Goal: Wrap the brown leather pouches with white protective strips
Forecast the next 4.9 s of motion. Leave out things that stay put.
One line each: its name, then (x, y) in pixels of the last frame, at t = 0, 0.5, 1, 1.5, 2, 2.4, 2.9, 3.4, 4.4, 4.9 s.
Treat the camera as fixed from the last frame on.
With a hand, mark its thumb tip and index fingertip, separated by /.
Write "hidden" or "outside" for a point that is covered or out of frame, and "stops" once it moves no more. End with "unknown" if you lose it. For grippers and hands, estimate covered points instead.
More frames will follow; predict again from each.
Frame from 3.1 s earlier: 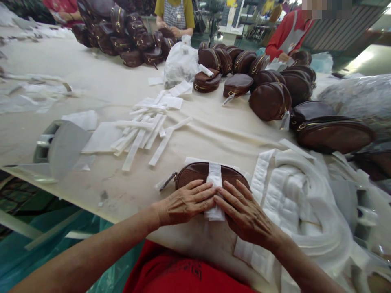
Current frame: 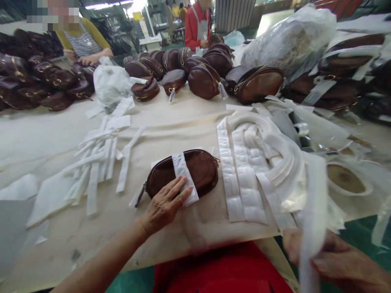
wide white protective strip: (184, 177) (184, 176) (184, 176) (186, 176) (184, 177) (180, 174) (180, 174) (180, 177) (177, 182) (180, 179)
narrow white foam strip: (313, 220) (210, 188) (206, 189) (154, 214) stops
left hand: (179, 197)/(193, 188) (182, 202)/(190, 187) (183, 201)/(191, 187) (182, 199)/(193, 188) (180, 199)/(191, 190) (181, 201)/(191, 190) (186, 200)/(188, 193) (190, 197)/(190, 197) (183, 201)/(191, 197) (179, 208)/(187, 202)
right hand: (290, 252)/(282, 255) (181, 203)/(182, 208) (194, 197)/(193, 202) (213, 217)/(201, 209) (207, 227)/(195, 229) (199, 207)/(189, 212) (202, 212)/(191, 213) (205, 237)/(193, 238) (187, 194)/(180, 202) (179, 170)/(184, 176)

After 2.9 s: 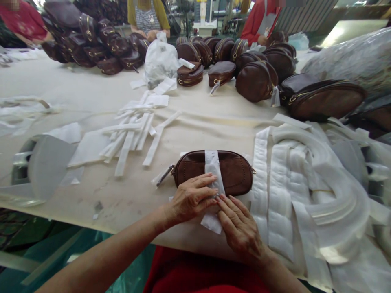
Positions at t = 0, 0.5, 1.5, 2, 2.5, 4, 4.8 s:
wide white protective strip: (213, 171) (214, 173) (213, 179) (212, 175) (212, 165) (219, 174) (220, 174)
left hand: (215, 200)/(216, 193) (218, 197)/(216, 197) (211, 199)/(219, 198) (206, 205)/(215, 201) (217, 183)/(219, 175) (218, 181)/(223, 171) (220, 184)/(225, 170)
right hand: (228, 218)/(214, 214) (233, 249)/(217, 243) (231, 198)/(220, 203) (213, 166)/(215, 173) (216, 166)/(218, 172) (390, 184)/(388, 194) outside

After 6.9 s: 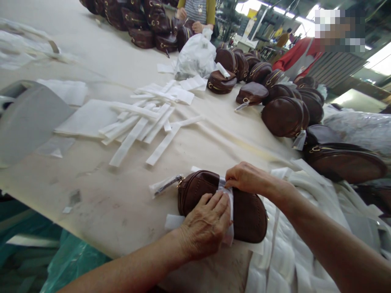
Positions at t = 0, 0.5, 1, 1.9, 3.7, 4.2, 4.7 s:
brown leather pouch: (223, 207) (223, 206) (221, 206) (221, 205) (237, 203) stops
wide white protective strip: (227, 203) (226, 202) (225, 202) (223, 191) (239, 200) (240, 202) (242, 203)
left hand: (230, 222)/(233, 204) (231, 221)/(232, 204) (230, 221)/(233, 204) (229, 227)/(230, 221) unknown
right hand: (227, 183)/(227, 186) (225, 180)/(226, 182) (238, 190)/(225, 186) (236, 214)/(219, 213) (264, 217)/(269, 198) (264, 219)/(273, 202) (263, 221)/(275, 204)

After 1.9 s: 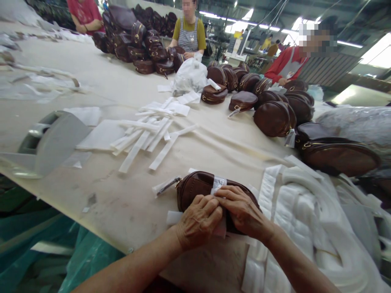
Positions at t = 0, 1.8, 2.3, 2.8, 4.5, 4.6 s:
brown leather pouch: (217, 202) (228, 197) (228, 197) (230, 198) outside outside
wide white protective strip: (218, 189) (230, 194) (231, 195) (232, 197) outside outside
right hand: (226, 204)/(212, 204) (248, 203)/(252, 188) (248, 206)/(253, 190) (248, 208)/(255, 191) outside (376, 194)/(374, 194)

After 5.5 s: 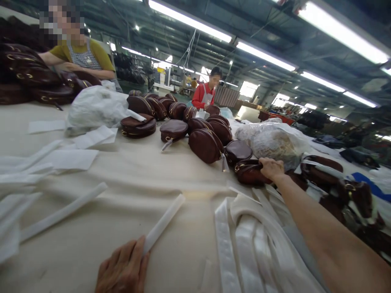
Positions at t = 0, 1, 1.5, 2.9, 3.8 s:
narrow white foam strip: hidden outside outside (124, 260) hidden

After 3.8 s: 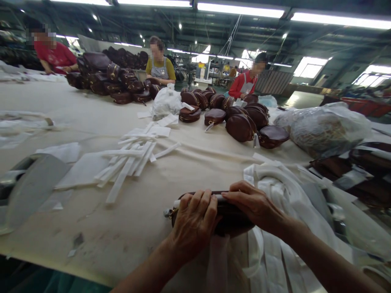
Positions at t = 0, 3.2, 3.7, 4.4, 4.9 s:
narrow white foam strip: (211, 199) (231, 197) (226, 197) (219, 195) (212, 193)
brown leather pouch: (214, 213) (226, 215) (224, 213) (221, 210) (216, 208)
wide white protective strip: (250, 176) (250, 176) (250, 176) (250, 176) (260, 207)
left hand: (219, 213)/(217, 198) (222, 206)/(220, 190) unknown
right hand: (232, 200)/(222, 198) outside (358, 262)/(352, 254) (263, 205)/(263, 211) (253, 192)/(248, 196)

